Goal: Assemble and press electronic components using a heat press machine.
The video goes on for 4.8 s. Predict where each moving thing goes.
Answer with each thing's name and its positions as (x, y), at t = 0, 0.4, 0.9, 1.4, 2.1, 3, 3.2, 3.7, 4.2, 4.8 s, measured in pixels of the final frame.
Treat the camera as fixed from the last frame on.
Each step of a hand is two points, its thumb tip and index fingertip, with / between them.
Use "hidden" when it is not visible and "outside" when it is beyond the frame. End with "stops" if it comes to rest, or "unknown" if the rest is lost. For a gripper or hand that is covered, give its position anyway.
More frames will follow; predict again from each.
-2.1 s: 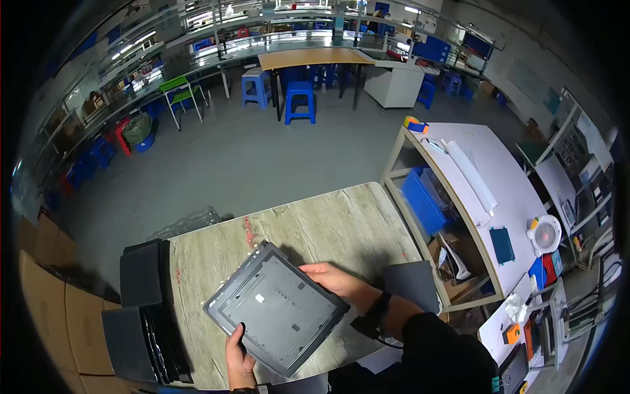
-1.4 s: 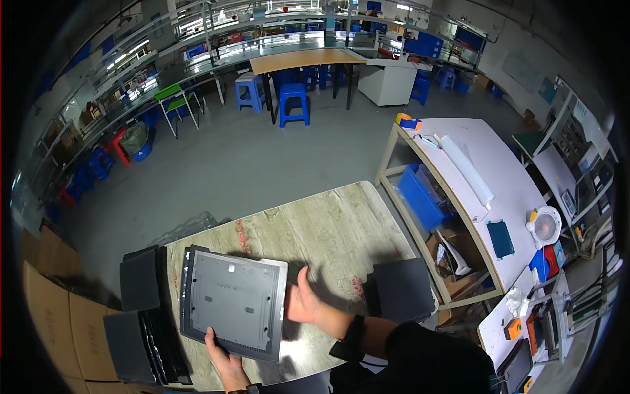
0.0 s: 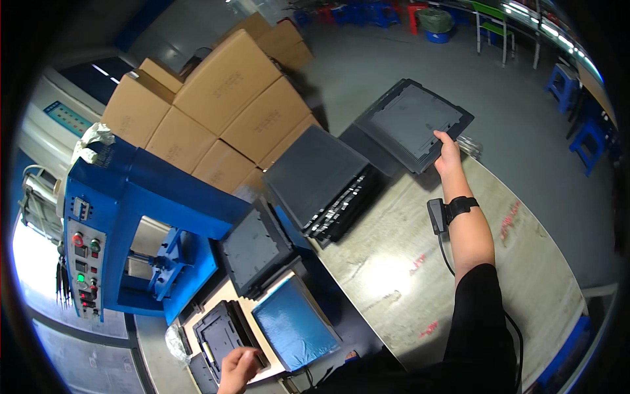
black plastic cover panel: (415, 123) (372, 130) (398, 119) hidden hidden hidden hidden hidden hidden hidden
left hand: (251, 352)/(259, 354) (233, 381)/(245, 388) (230, 387)/(243, 393) (242, 372)/(235, 359) outside outside outside outside outside outside
right hand: (436, 130)/(437, 123) (392, 157)/(384, 134) (440, 132)/(455, 135) (407, 349)/(415, 343) outside outside outside outside outside outside

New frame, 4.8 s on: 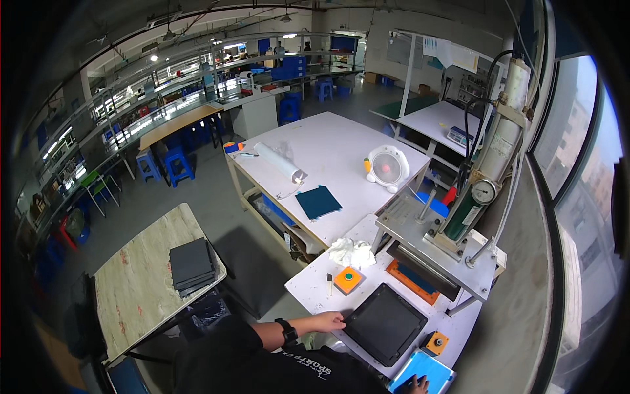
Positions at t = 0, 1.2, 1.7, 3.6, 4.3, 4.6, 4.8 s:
blue adhesive film: (423, 373) (450, 365) (452, 321) (382, 310) (386, 323) stops
clear backing strip: hidden hidden hidden (289, 259) (294, 305) (295, 311) (295, 312)
left hand: (343, 327)/(341, 324) (391, 392)/(403, 387) (440, 335)/(437, 341) (296, 258)/(295, 260) (335, 329)/(332, 327) stops
right hand: (397, 388)/(414, 374) (461, 375)/(459, 374) (465, 345)/(468, 334) (415, 335)/(414, 338) (398, 350)/(394, 353) stops

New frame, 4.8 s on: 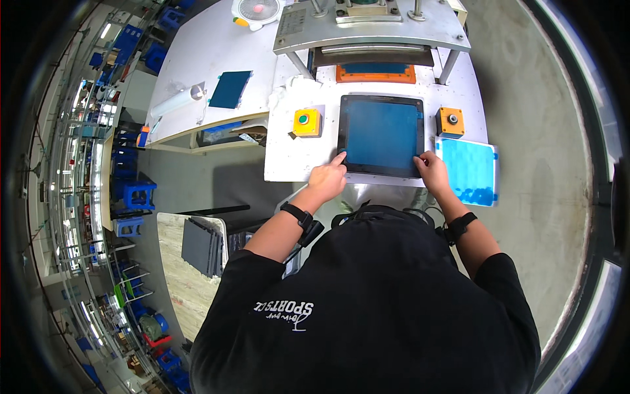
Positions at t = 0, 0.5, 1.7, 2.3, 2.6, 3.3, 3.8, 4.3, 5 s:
clear backing strip: (292, 196) (294, 197) hidden hidden hidden hidden hidden (274, 333) hidden
left hand: (341, 178)/(337, 178) (343, 179)/(339, 177) (359, 187)/(355, 185) (302, 243)/(300, 242) (311, 286)/(309, 288) (358, 348)/(358, 350) (338, 344)/(338, 343) (289, 331)/(290, 329) (210, 273)/(205, 276)
right hand: (416, 157)/(421, 160) (415, 159)/(423, 166) (386, 180)/(381, 158) (402, 199)/(402, 194) (381, 200)/(387, 183) (388, 211)/(386, 197) (394, 186)/(392, 172) (351, 244)/(351, 242) (253, 209)/(253, 197)

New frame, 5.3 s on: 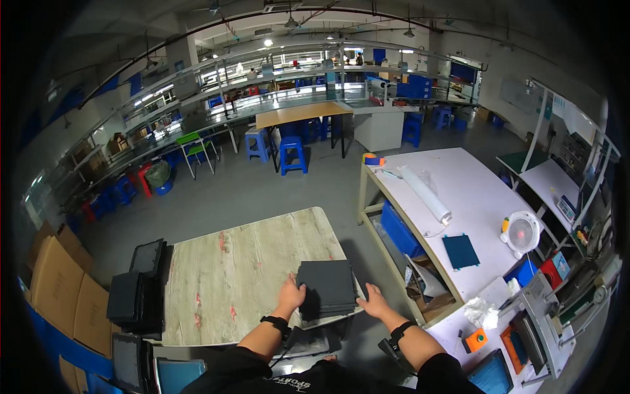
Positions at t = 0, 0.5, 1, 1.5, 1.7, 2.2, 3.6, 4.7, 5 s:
dark gray sheet: (326, 285) (330, 291) (341, 279) (411, 303) (432, 342) (465, 388) (478, 382) stops
left hand: (305, 288)/(290, 275) (312, 300)/(303, 296) (320, 291)/(316, 285) (377, 273)/(385, 279) (417, 299)/(422, 312) (448, 372)/(451, 368) (465, 372)/(466, 370) (462, 378)/(462, 375) (465, 378)/(464, 374)
right hand: (358, 300)/(368, 283) (342, 299)/(359, 290) (356, 287)/(360, 285) (430, 329)/(432, 326) (450, 381)/(454, 373) outside outside (479, 382)/(493, 372) (471, 383)/(486, 373)

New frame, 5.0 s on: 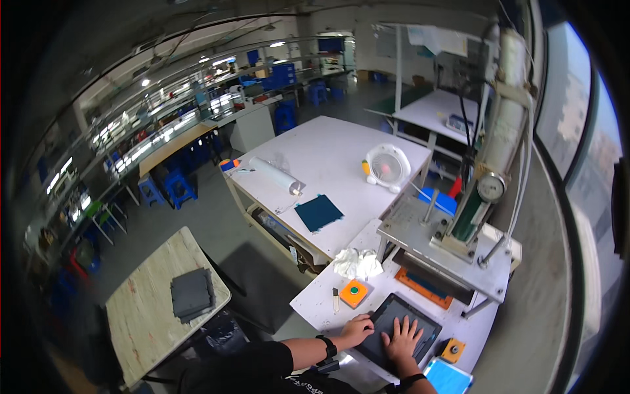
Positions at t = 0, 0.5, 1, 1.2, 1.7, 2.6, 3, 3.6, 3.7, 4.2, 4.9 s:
blue adhesive film: hidden hidden hidden hidden hidden hidden hidden (428, 312) (429, 305) (424, 292) hidden
dark gray sheet: (398, 332) (397, 334) (404, 324) (409, 329) (478, 371) outside outside (424, 312) (426, 305) (422, 293) hidden
blue film-covered ribbed sheet: (426, 284) (426, 284) hidden hidden hidden hidden (419, 284) (352, 312) (325, 303) (272, 306) (274, 313)
left hand: (372, 331)/(371, 328) (374, 326)/(375, 316) (379, 327)/(387, 319) (380, 324)/(380, 325) (379, 330)/(377, 333) (419, 277)/(421, 280) (415, 288)/(415, 289) (320, 309)/(324, 300) (296, 307)/(300, 299) (248, 315)/(249, 308) (249, 320)/(250, 312)
right hand: (383, 335)/(398, 319) (423, 322)/(427, 319) (441, 332)/(436, 336) (440, 345)/(437, 350) (483, 391)/(487, 384) outside outside (417, 326)/(416, 314) (417, 315)/(417, 303) (416, 302)/(414, 289) (419, 292)/(418, 281)

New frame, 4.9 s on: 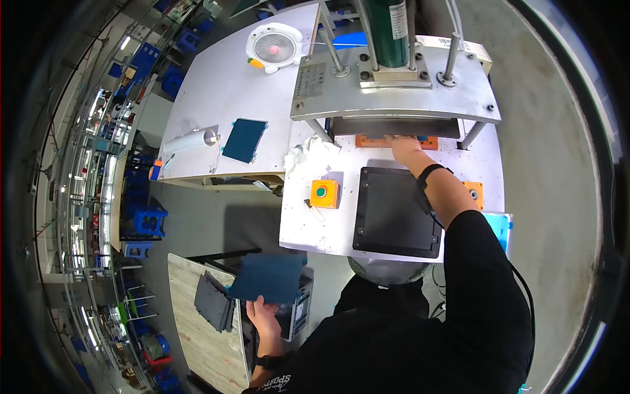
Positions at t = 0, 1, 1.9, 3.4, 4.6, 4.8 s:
blue film-covered ribbed sheet: (268, 278) (350, 266) (321, 383) (256, 359) (314, 369) (314, 373)
left hand: (258, 298)/(255, 289) (346, 310)/(350, 299) (278, 379)/(273, 380) (263, 387)/(253, 382) (273, 366)/(272, 369) (275, 369)/(272, 373)
right hand: (397, 147)/(386, 135) (364, 231)/(360, 218) (285, 380)/(272, 371) (272, 323)/(267, 312) (276, 365)/(263, 358) (281, 366)/(265, 363)

